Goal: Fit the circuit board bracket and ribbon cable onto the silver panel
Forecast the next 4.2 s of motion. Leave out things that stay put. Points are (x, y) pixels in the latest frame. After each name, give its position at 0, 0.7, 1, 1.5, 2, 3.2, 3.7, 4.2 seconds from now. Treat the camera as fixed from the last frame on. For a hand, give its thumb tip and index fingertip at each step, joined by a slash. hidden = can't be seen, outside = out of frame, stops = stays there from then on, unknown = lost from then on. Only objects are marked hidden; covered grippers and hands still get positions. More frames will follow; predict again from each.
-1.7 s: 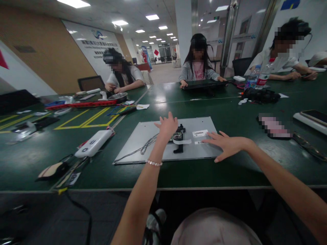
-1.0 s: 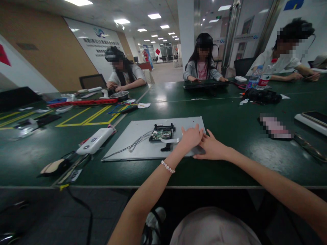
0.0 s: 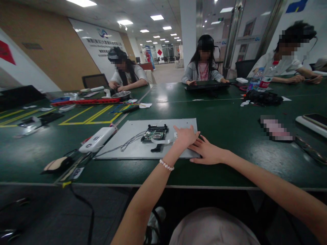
silver metal panel: (150, 139) (153, 138) (153, 138) (153, 138) (153, 138) (153, 138) (160, 142) (166, 144)
black bracket with circuit board: (155, 134) (155, 134) (154, 133) (144, 126) (145, 126) (192, 127) stops
white ribbon cable: (161, 142) (161, 142) (154, 139) hidden hidden (150, 118) stops
left hand: (200, 132)/(191, 129) (161, 148)/(158, 147) (158, 146)/(156, 146) (147, 136)/(146, 135) (143, 122)/(142, 123) (130, 125)/(127, 125) unknown

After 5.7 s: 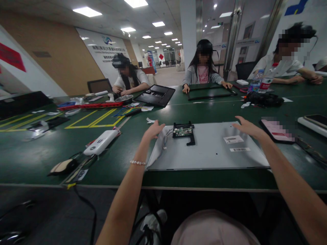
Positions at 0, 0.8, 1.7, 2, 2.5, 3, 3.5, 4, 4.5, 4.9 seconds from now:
silver metal panel: (204, 145) (208, 145) (210, 144) stops
black bracket with circuit board: (183, 131) (183, 131) (183, 131) (183, 131) (183, 131) (194, 130) (196, 130) (201, 132) (203, 133) (207, 135)
right hand: (232, 124)/(235, 117) (234, 125)/(240, 116) (236, 125)/(241, 117) (235, 127)/(239, 119) (235, 128)/(239, 121) (232, 128)/(234, 120) (223, 130)/(222, 122) (213, 137)/(210, 123) (212, 140)/(209, 124) (214, 142)/(209, 124)

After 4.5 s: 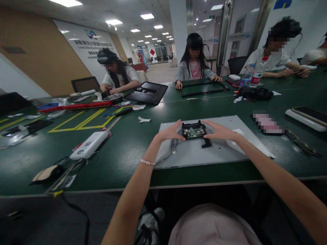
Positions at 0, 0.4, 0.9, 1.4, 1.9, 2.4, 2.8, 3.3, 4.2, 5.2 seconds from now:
black bracket with circuit board: (194, 131) (198, 133) (200, 133) stops
left hand: (186, 140)/(182, 119) (190, 141)/(185, 119) (193, 142)/(185, 117) (194, 143)/(187, 117) (194, 143)/(188, 117) (194, 143)/(188, 117) (194, 143)/(188, 117) (194, 143)/(188, 117) (184, 119)/(188, 121) (181, 116)/(185, 119)
right hand: (205, 137)/(201, 121) (207, 139)/(201, 121) (209, 139)/(203, 121) (211, 139)/(205, 118) (211, 139)/(204, 119) (209, 136)/(204, 119) (210, 137)/(204, 119) (209, 136)/(204, 119) (214, 115)/(210, 114) (214, 115)/(210, 114)

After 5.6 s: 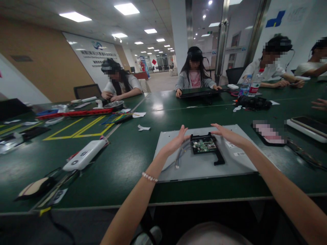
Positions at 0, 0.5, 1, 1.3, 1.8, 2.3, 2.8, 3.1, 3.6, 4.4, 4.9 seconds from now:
small piece of white tape: hidden hidden hidden hidden hidden hidden (141, 125) (153, 126) (178, 128) (190, 141) (190, 142)
left hand: (183, 126)/(187, 128) (179, 124)/(187, 128) (172, 125)/(169, 123) (149, 133)/(148, 131) (146, 135)/(145, 132) (146, 135)/(143, 133) (145, 133)/(144, 133) (142, 128)/(141, 129) (173, 130)/(177, 125) (189, 142)/(193, 142) (187, 143)/(193, 142)
right hand: (217, 125)/(212, 124) (219, 122)/(214, 124) (219, 123)/(214, 124) (218, 126)/(214, 125) (215, 127)/(212, 126) (215, 127)/(212, 126) (215, 128)/(213, 126) (215, 129)/(212, 127) stops

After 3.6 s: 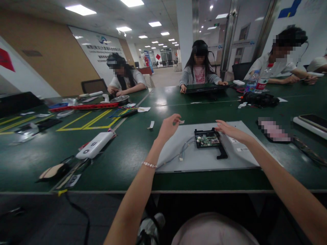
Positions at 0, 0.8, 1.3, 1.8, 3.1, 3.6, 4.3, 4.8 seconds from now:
white ribbon cable: (151, 125) (151, 125) (151, 125) (151, 125) (161, 123) (197, 119) (207, 132) (210, 134)
small piece of white tape: (181, 122) (193, 134) stops
left hand: (177, 123)/(181, 118) (193, 135)/(196, 135) (190, 136)/(196, 136) (174, 125)/(178, 124) (155, 122)/(158, 120) (187, 121)/(191, 119) (198, 131)/(203, 130) (201, 135)/(206, 134)
right hand: (217, 123)/(216, 121) (217, 125)/(215, 121) (217, 125)/(215, 122) (217, 125)/(215, 121) (217, 125)/(215, 121) (217, 122)/(213, 122) (215, 128)/(212, 128) (214, 135)/(211, 131)

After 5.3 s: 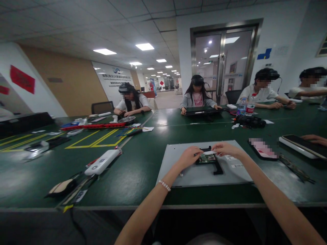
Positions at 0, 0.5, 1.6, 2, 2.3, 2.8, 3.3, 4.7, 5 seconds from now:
white ribbon cable: (208, 152) (219, 160) (217, 164) (216, 164) (220, 161) (221, 159) (220, 161) stops
left hand: (200, 154)/(204, 154) (209, 164)/(213, 163) (208, 174)/(212, 170) (209, 172)/(209, 166) (220, 175)/(217, 163) (224, 172)/(218, 160) (223, 173)/(220, 162) (218, 172)/(217, 161) (191, 157)/(190, 149)
right hand: (213, 152)/(212, 152) (224, 160)/(222, 159) (227, 163)/(224, 163) (222, 162)/(220, 162) (223, 160)/(221, 160) (223, 158)/(221, 158) (224, 163)/(217, 159) (230, 165)/(224, 157) (236, 158)/(232, 149)

